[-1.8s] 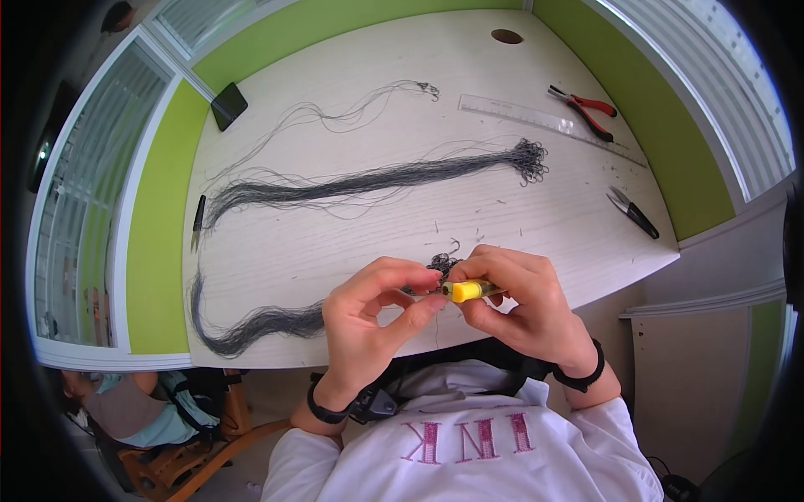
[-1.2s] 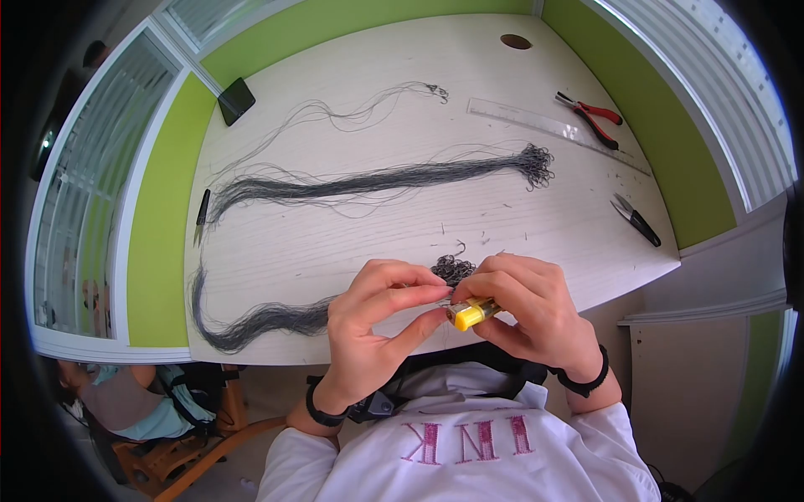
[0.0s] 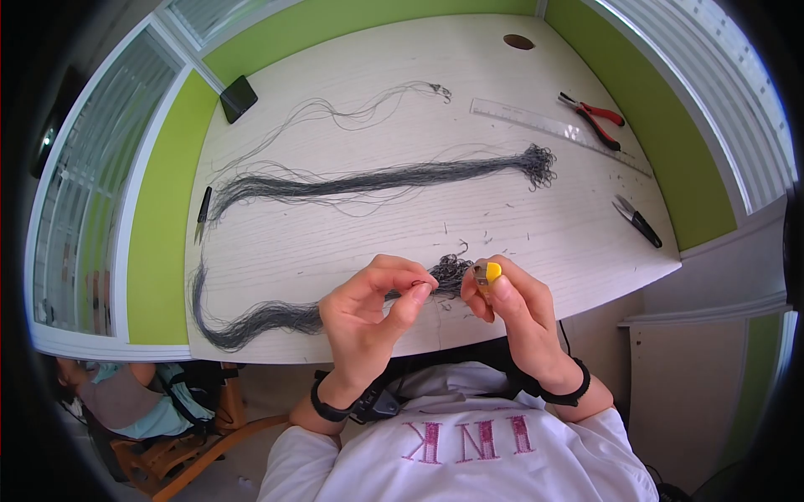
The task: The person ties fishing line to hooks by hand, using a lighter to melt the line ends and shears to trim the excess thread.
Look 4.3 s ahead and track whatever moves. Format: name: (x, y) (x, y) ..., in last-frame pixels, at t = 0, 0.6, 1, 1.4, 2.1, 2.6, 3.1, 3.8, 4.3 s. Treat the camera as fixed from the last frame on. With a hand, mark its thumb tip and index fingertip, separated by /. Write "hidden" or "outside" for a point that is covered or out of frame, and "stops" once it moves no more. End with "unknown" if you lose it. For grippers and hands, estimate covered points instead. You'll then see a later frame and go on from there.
yellow lighter: (487, 276) (490, 279) (490, 284) (494, 282) (509, 257) (516, 269) (485, 314) (488, 290) (510, 308)
fishing hook with line: (421, 285) (439, 280) (438, 281) (446, 281) (448, 282) (447, 287) (449, 289) (448, 287) (457, 296)
left hand: (420, 292)/(421, 284) (437, 289)/(435, 276) (439, 292)/(433, 279) (446, 290)/(439, 284) (449, 295)/(442, 285) (443, 297)/(440, 292) (445, 294)/(445, 285) (444, 295)/(445, 288) (454, 307)/(448, 256)
right hand: (490, 278)/(467, 295) (503, 254)/(482, 303) (497, 255)/(489, 308) (505, 248)/(494, 305) (502, 253)/(488, 290) (479, 276)/(477, 263) (474, 299)/(471, 274) (476, 297)/(474, 276) (496, 300)/(478, 289)

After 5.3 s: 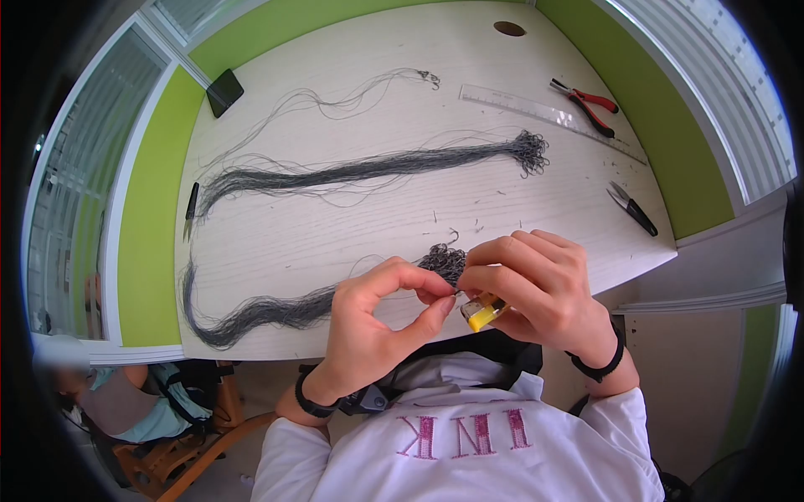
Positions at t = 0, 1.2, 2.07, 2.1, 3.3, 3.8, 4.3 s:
yellow lighter: (487, 310) (568, 121) (564, 128) (563, 125) (420, 59) (418, 57) (433, 73)
fishing hook with line: (459, 292) (543, 138) hidden hidden hidden hidden hidden
left hand: (446, 304)/(444, 292) (220, 179)/(230, 196) (235, 171)/(234, 177) (233, 172)/(232, 176) (297, 292)/(290, 285) (313, 298)/(304, 293) (316, 300)/(310, 292)
right hand: (482, 305)/(480, 279) (553, 140)/(557, 148) (554, 148)/(558, 146) (552, 146)/(557, 143) (426, 72)/(426, 62) (423, 64)/(429, 58) (444, 90)/(456, 73)

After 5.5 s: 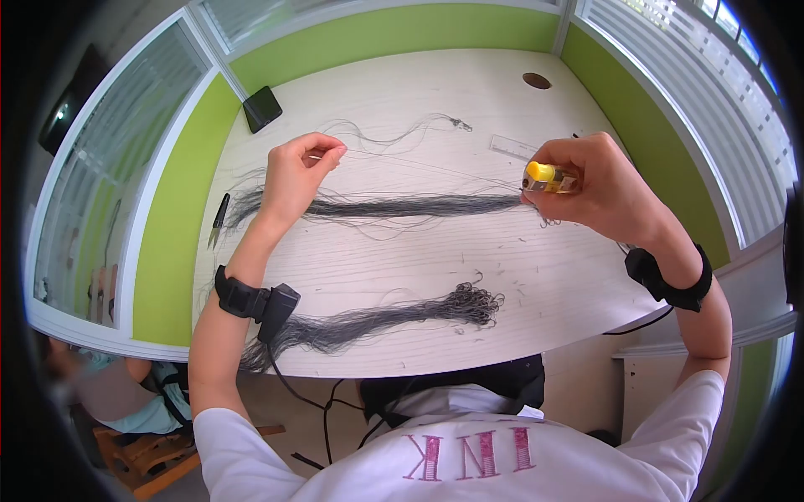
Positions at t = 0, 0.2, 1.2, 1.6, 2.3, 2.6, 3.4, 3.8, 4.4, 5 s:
yellow lighter: (550, 178) (592, 200) (530, 348) (569, 294) (530, 295) (525, 301) (523, 295) (527, 290) (527, 288) (574, 253)
fishing hook with line: (523, 191) (558, 212) (504, 323) (488, 302) (483, 300) (483, 313) (479, 306) (481, 304) (486, 308) (463, 306)
left hand: (343, 155)/(342, 154) (289, 134)/(288, 133) (500, 334)/(504, 325) (476, 314)/(479, 300) (480, 314)/(483, 297) (474, 318)/(477, 302) (466, 313)/(466, 302) (470, 315)/(469, 302) (477, 317)/(476, 301) (467, 313)/(468, 307)
right hand: (535, 205)/(539, 192) (572, 220)/(575, 203) (526, 339)/(536, 320) (534, 299)/(531, 289) (496, 304)/(495, 298) (496, 314)/(495, 306) (493, 307)/(496, 305) (496, 304)/(496, 298) (500, 302)/(499, 297) (562, 270)/(567, 248)

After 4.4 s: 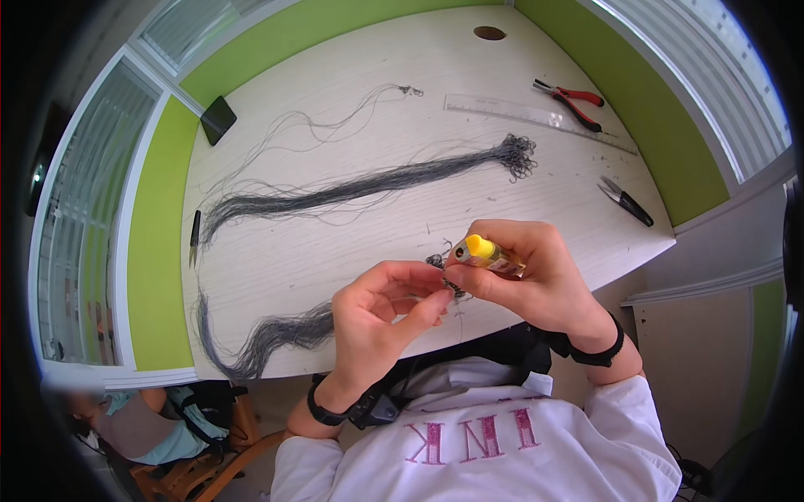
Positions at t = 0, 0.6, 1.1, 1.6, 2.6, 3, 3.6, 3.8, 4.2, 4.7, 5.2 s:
yellow lighter: (487, 255) (543, 205) (561, 210) stops
black thread snips: (627, 202) (627, 202) (627, 202) (571, 230) (432, 287) (431, 286) (436, 290) stops
fishing hook with line: (447, 282) (423, 283) (421, 256) (430, 259) (405, 275) stops
left hand: (440, 294)/(438, 276) (428, 290)/(429, 283) (418, 265)/(424, 258) (429, 270)/(434, 264) (404, 285)/(399, 292) (410, 287)/(400, 295) (414, 290)/(407, 295) (414, 288)/(407, 292) (416, 287)/(411, 290) (416, 284)/(405, 289) (415, 283)/(404, 292)
right hand: (459, 275)/(461, 268) (535, 227)/(537, 201) (630, 210)/(639, 198) (577, 260)/(575, 254) (447, 291)/(426, 310) (447, 292)/(426, 310) (455, 291)/(438, 320) (452, 291)/(436, 316) (452, 287)/(441, 316) stops

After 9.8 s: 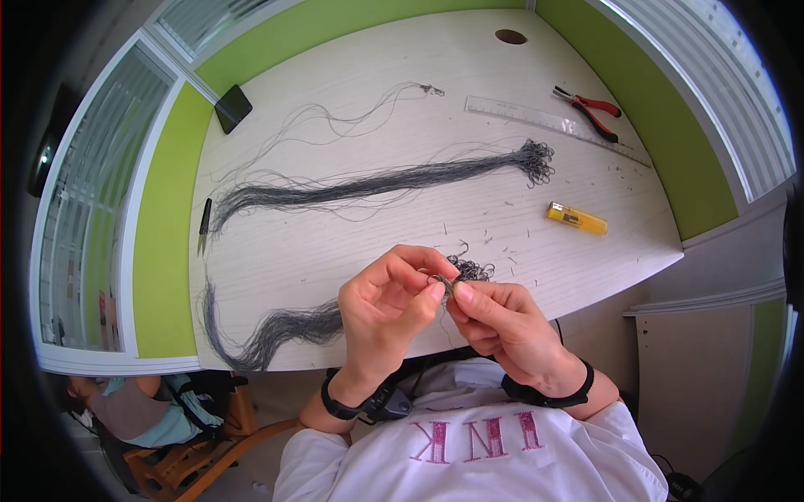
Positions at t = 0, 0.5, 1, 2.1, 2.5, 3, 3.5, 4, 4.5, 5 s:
black thread snips: (450, 289) (457, 293) (458, 289) (455, 285) (458, 289) (448, 295) (447, 291) (447, 289) (629, 215) (635, 227)
fishing hook with line: (435, 279) (437, 278) (438, 279) (440, 279) (421, 274) (422, 278) (425, 277) (429, 279) (442, 269) (464, 282)
left hand: (436, 289)/(428, 294) (437, 288)/(430, 288) (440, 289)/(432, 288) (440, 289)/(436, 288) (426, 284)/(418, 287) (427, 289)/(407, 293) (426, 290)/(410, 295) (430, 291)/(421, 293) (439, 282)/(445, 272) (452, 291)/(457, 282)
right hand: (462, 281)/(466, 322) (468, 280)/(463, 324) (469, 275)/(464, 320) (467, 271)/(466, 319) (468, 273)/(463, 322) (457, 280)/(461, 329) (460, 279)/(463, 326) (460, 277)/(465, 322) (628, 217)/(639, 204) (479, 286)/(480, 272)

